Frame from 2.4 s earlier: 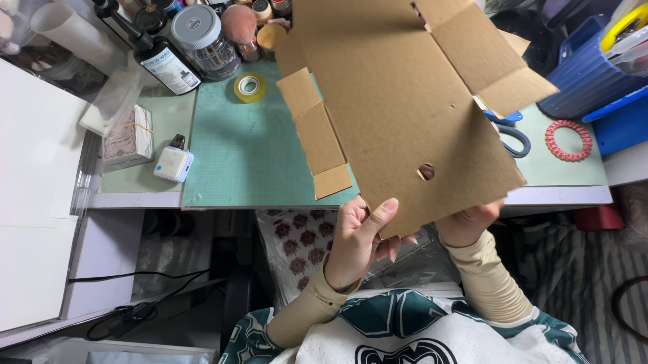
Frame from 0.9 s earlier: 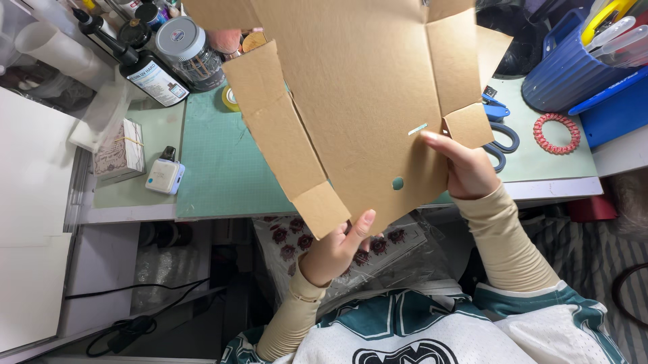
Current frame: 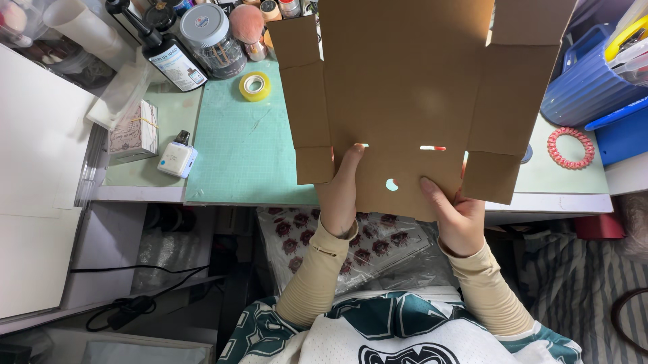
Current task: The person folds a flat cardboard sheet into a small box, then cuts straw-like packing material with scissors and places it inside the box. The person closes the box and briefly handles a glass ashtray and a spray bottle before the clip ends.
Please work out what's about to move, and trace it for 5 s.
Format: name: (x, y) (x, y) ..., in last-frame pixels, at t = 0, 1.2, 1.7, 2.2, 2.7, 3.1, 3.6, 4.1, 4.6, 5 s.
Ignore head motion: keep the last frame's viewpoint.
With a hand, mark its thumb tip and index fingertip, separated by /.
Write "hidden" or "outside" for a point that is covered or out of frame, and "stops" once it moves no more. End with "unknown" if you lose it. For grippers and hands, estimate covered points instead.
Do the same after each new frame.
brown cardboard box: (405, 96) (442, 85) (385, 92) (376, 132) (363, 145) (367, 157) (392, 158) (386, 176) (387, 184) (360, 118)
left hand: (360, 150)/(353, 136) (350, 169)/(356, 170) (246, 108)/(286, 88) (301, 145)/(307, 127) (304, 99)/(301, 90) (332, 102)/(302, 71) (316, 67)/(323, 58) (337, 74)/(343, 60) (338, 78)/(338, 72) (226, 27)/(253, 10)
right hand: (428, 186)/(435, 160) (467, 163)/(482, 126) (438, 186)/(445, 151) (498, 67)/(469, 55) (422, 81)/(417, 75) (409, 90)/(408, 81) (435, 49)/(422, 30) (394, 75)/(390, 54) (387, 76)/(398, 64) (430, 15)/(432, 7)

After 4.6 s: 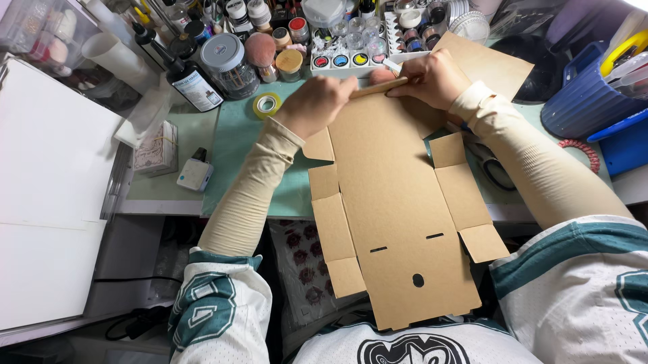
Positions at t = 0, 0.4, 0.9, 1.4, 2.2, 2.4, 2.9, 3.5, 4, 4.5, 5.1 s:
brown cardboard box: (395, 197) (366, 133) (379, 152) (373, 172) (370, 125) (368, 131) (374, 154) (365, 167) (358, 174) (374, 131) (372, 145)
left hand: (345, 96)/(345, 90) (241, 54)/(265, 38) (349, 129)/(358, 121) (348, 133)/(350, 115) (288, 130)/(263, 97) (382, 193)/(382, 153) (390, 193)/(384, 153) (384, 182)/(381, 159) (384, 181)/(382, 159) (386, 181)/(384, 143) (315, 149)/(310, 119)
right hand: (393, 93)/(403, 82) (431, 37)/(432, 29) (409, 69)/(411, 55) (412, 109)/(420, 85) (437, 72)/(453, 53) (429, 76)/(441, 58) (411, 97)/(419, 79) (417, 139)/(404, 129) (410, 154)/(397, 143) (412, 67)/(443, 5) (433, 154)/(440, 131)

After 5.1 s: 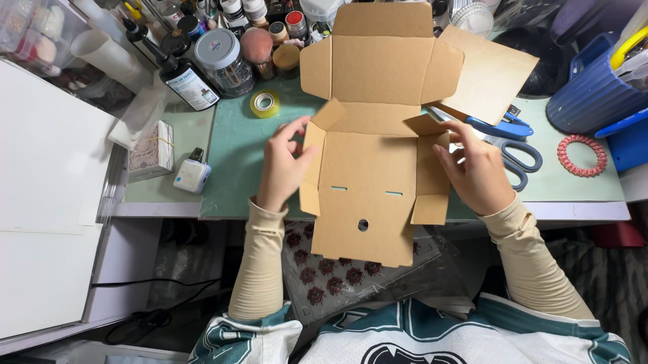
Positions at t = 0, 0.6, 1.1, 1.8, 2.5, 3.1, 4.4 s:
brown cardboard box: (373, 142) (371, 151) (371, 142) (375, 144) (374, 138) (372, 118) (372, 118)
left hand: (314, 146)/(309, 116) (312, 229)/(341, 147) (349, 191)/(340, 156) (354, 193)/(353, 179) (347, 209)/(353, 180) (347, 168)/(349, 159) (363, 178)/(299, 130)
right hand: (435, 150)/(442, 126) (441, 200)/(417, 124) (416, 185)/(411, 159) (434, 178)/(410, 169) (450, 200)/(401, 177) (427, 154)/(422, 134) (400, 185)/(406, 141)

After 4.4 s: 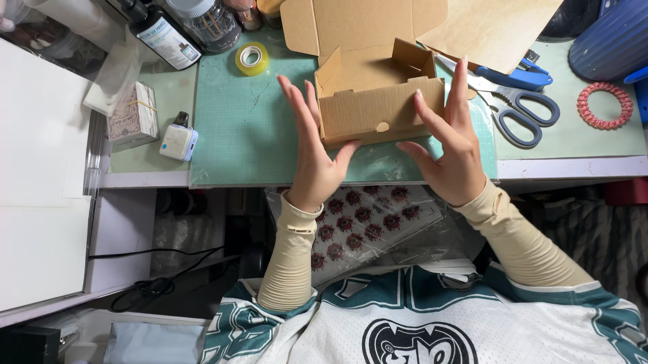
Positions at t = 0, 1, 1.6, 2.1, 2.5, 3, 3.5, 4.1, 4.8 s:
left hand: (363, 141)/(291, 89) (350, 149)/(346, 127) (342, 128)/(345, 143) (349, 143)/(359, 142) (357, 140)/(368, 133) (354, 152)/(344, 145) (349, 151)/(346, 141) (386, 145)/(372, 141) (371, 147)/(355, 134)
right hand: (402, 147)/(409, 97) (411, 139)/(409, 111) (408, 136)/(411, 120) (424, 125)/(417, 124) (417, 129)/(409, 126) (410, 141)/(407, 126) (409, 141)/(409, 122) (405, 143)/(415, 139) (416, 144)/(414, 119)

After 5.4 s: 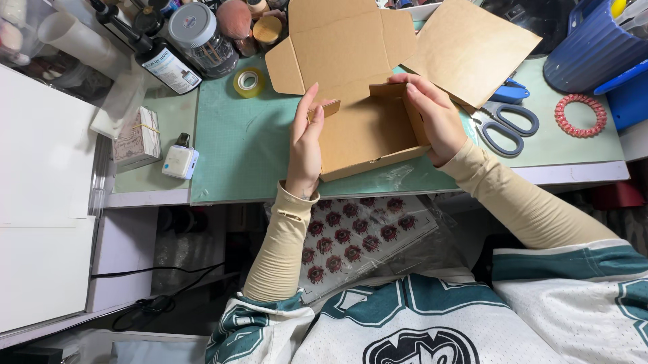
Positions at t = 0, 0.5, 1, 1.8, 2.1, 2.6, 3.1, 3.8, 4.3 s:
left hand: (317, 110)/(316, 88) (295, 149)/(287, 126) (409, 168)/(410, 156) (384, 179)/(391, 168) (385, 177)/(390, 166) (372, 176)/(389, 157) (278, 173)/(268, 142) (256, 173)/(260, 133) (311, 158)/(330, 96)
right hand: (414, 91)/(394, 81) (452, 140)/(451, 136) (423, 162)/(422, 153) (418, 170)/(419, 164) (402, 175)/(405, 169) (464, 121)/(471, 132) (412, 184)/(434, 133) (451, 147)/(457, 106) (343, 258)/(336, 192)

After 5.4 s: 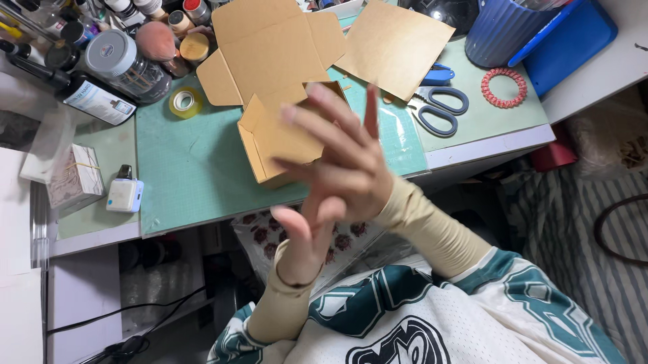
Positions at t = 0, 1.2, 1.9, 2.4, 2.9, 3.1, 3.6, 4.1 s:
left hand: (289, 212)/(337, 148) (321, 173)/(313, 155) (507, 252)/(534, 203) (545, 174)/(582, 153) (537, 177)/(569, 155) stops
right hand: (324, 209)/(276, 159) (415, 114)/(413, 99) (570, 176)/(567, 139) (589, 158)/(603, 148) (603, 138)/(603, 139) (599, 133)/(602, 134) (602, 137)/(599, 128) (595, 138)/(606, 126)

